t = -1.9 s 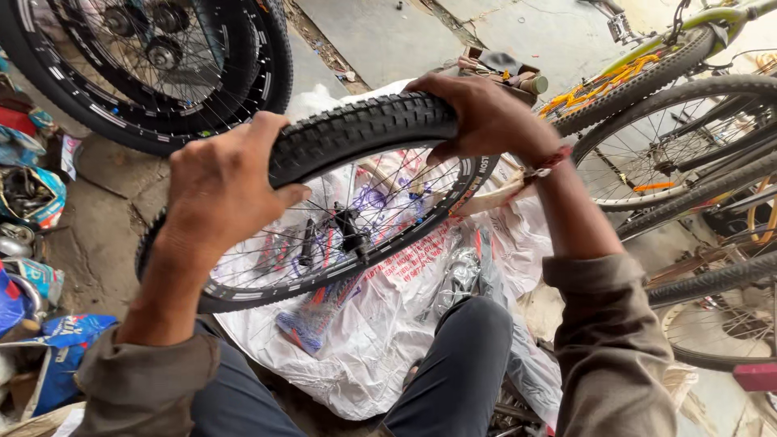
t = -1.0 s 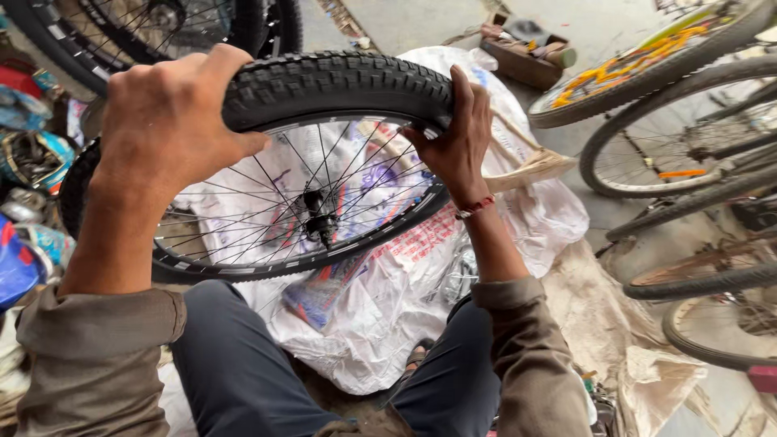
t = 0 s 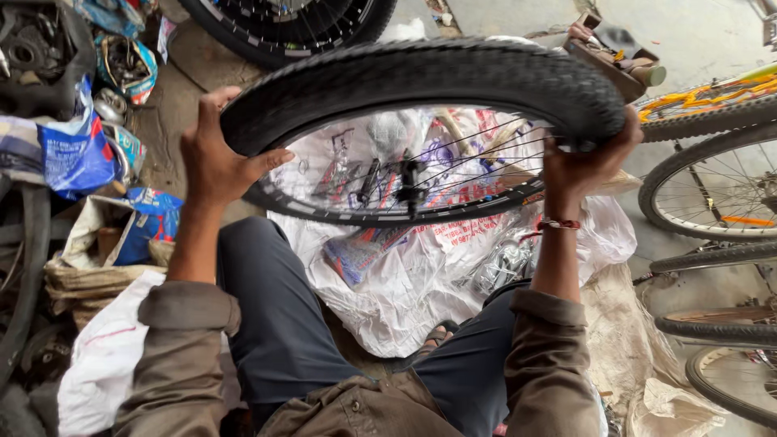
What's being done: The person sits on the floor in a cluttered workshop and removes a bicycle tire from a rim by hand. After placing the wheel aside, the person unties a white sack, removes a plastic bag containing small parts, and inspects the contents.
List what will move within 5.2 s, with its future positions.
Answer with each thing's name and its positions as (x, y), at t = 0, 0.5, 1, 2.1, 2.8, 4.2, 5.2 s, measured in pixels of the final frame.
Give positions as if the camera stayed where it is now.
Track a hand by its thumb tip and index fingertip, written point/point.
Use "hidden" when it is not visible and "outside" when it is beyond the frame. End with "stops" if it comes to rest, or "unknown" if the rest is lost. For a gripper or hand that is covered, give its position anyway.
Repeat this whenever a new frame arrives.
bicycle wheel with black knobby tire: (413, 146) (434, 149) (439, 145) (415, 161) (422, 208) (427, 187) (405, 188)
open white woven sack: (115, 354) (115, 354) (115, 354) (115, 354) (115, 354) (115, 354) (189, 340)
left hand: (301, 148)/(237, 88) (307, 168)/(240, 111) (308, 153)/(259, 120) (274, 136)/(227, 117) (343, 154)/(299, 137) (363, 159)/(334, 109) (103, 423)/(68, 429)
right hand: (551, 132)/(627, 107) (574, 146)/(654, 137) (573, 163)/(661, 141) (565, 179)/(639, 172) (528, 200)/(550, 199) (513, 159)/(537, 152) (390, 168)/(392, 143)

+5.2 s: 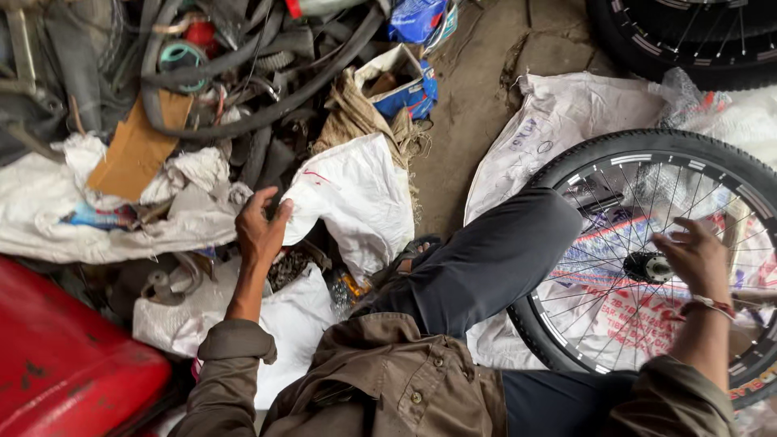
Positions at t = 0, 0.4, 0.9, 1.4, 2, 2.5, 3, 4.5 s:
open white woven sack: (354, 200) (380, 208) (368, 228) (386, 255) (393, 252) (396, 256) (397, 256) (362, 236)
left hand: (290, 204)/(274, 188) (350, 223)/(352, 211) (350, 269)/(366, 274) (315, 334)/(330, 334) (310, 328)/(327, 331) (315, 332)/(330, 336) (313, 332)/(323, 336) (339, 260)/(345, 258)
right hand: (646, 230)/(672, 210) (627, 206)/(647, 185) (390, 222)/(387, 214) (428, 200)/(435, 195) (441, 206)/(452, 201) (436, 212)/(445, 209) (433, 218)/(442, 216) (410, 216)/(420, 220)

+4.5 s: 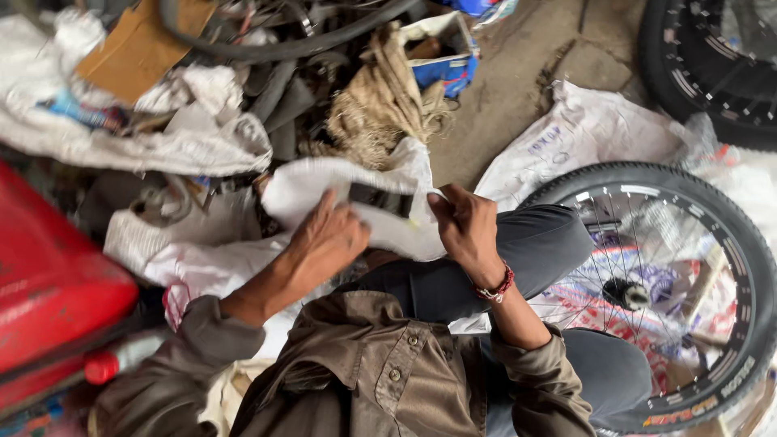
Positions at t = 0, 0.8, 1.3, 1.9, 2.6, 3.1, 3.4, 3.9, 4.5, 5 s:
open white woven sack: (364, 204) (364, 210) (347, 197) (349, 190) (363, 174) (260, 67) (189, 17) (258, 46) stops
filled white sack with gathered neck: (225, 279) (225, 279) (225, 279) (252, 287) (268, 296) (263, 293) (260, 292) (261, 293) (248, 306) (238, 311)
red string: (176, 303) (176, 303) (176, 303) hidden hidden hidden hidden hidden (201, 304) (213, 307)
left hand: (347, 224)/(354, 223) (340, 301)/(361, 255) (264, 198)/(259, 202) (218, 265)/(202, 260) (284, 281)/(272, 278) (289, 275)/(280, 270) (290, 272)/(280, 266) (268, 264)/(262, 270) (192, 299)/(196, 304) (205, 307)/(216, 294)
right hand: (432, 196)/(440, 203) (418, 202)/(429, 199) (384, 225)/(383, 179) (387, 219)/(385, 189) (400, 164)/(384, 149) outside outside (284, 183)/(264, 167) (243, 277)/(244, 274) (251, 239)/(247, 230)

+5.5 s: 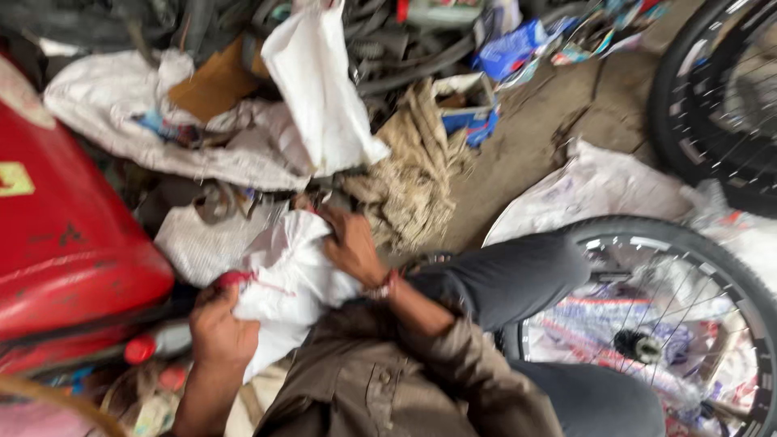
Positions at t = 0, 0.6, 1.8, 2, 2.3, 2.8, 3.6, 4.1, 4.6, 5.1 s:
filled white sack with gathered neck: (291, 285) (396, 193) (426, 176) (426, 176) (453, 179) (451, 187) (452, 186) (452, 186) (452, 186) (443, 177)
red string: (240, 280) (332, 215) (389, 130) (393, 128) (409, 146) (459, 196) (447, 181) (432, 174) (419, 164) (390, 141)
left hand: (227, 282)/(230, 275) (327, 222)/(344, 213) (399, 141)/(372, 123) (387, 127)/(385, 127) (415, 165)/(413, 171) (441, 187)/(445, 157) (461, 156)/(461, 151) (439, 130)/(442, 121) (406, 152)/(407, 154) (378, 120)/(379, 117)
right hand: (329, 236)/(323, 213) (451, 178)/(456, 163) (422, 195)/(443, 156) (425, 187)/(447, 157) (402, 176)/(423, 142) (465, 193)/(454, 187) (457, 201)/(455, 193) (432, 226)/(422, 209) (456, 195)/(458, 190) (415, 160)/(424, 149)

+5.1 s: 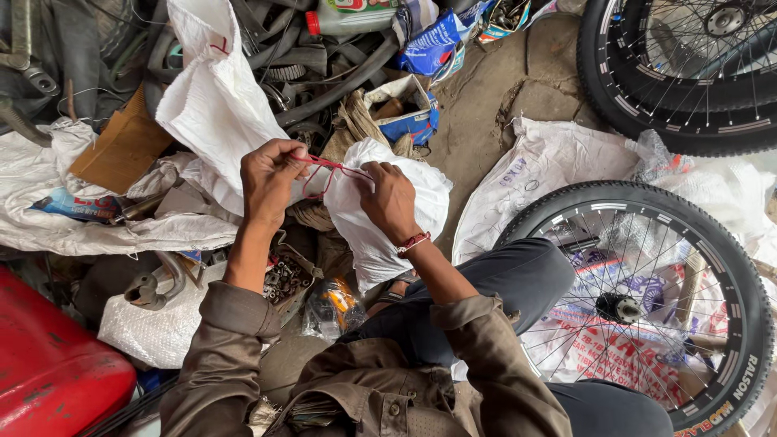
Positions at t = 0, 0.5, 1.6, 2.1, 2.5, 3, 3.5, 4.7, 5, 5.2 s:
filled white sack with gathered neck: (382, 212) (399, 212) stops
red string: (325, 170) (337, 167) (364, 220) (371, 227) (365, 223) (365, 221) (374, 242) (399, 278) (405, 288) (397, 280)
left hand: (306, 153)/(307, 149) (304, 149)/(310, 138) (341, 200)/(336, 206) (356, 230)/(352, 229) (333, 206)/(334, 205) (339, 204)/(339, 196) (342, 214)/(344, 210) (381, 282)/(392, 261) (406, 282)/(410, 272) (393, 273)/(400, 251)
right hand: (357, 183)/(364, 169) (365, 199)/(362, 205) (385, 232)/(387, 244) (397, 249)/(397, 253) (393, 249)/(395, 255) (387, 250)/(390, 256) (396, 275)/(397, 287) (420, 310)/(419, 318) stops

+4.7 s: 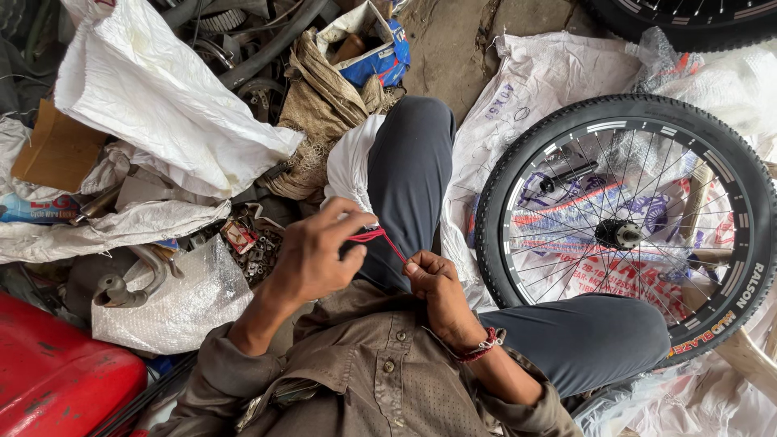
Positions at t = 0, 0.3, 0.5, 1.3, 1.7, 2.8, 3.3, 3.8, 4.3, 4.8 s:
red string: (379, 237) (388, 245) (380, 237) (356, 227) (353, 228) (336, 239) (355, 217) (363, 191) (338, 195) (355, 174)
left hand: (358, 244)/(366, 222) (387, 239)/(390, 228) (369, 233)/(372, 210) (358, 247)/(359, 256) (358, 236)/(365, 244) (327, 237)/(333, 246) (345, 234)/(337, 246) (213, 348)/(233, 353) (281, 267)/(290, 272) (273, 203)/(285, 214)
right hand: (407, 265)/(407, 273) (405, 270)/(406, 279) (403, 266)/(403, 276) (378, 254)/(373, 256) (365, 261)/(366, 253) (356, 234)/(359, 234) (396, 194)/(396, 189) (527, 95)/(517, 83) (540, 69)/(536, 77) (433, 177)/(438, 178)

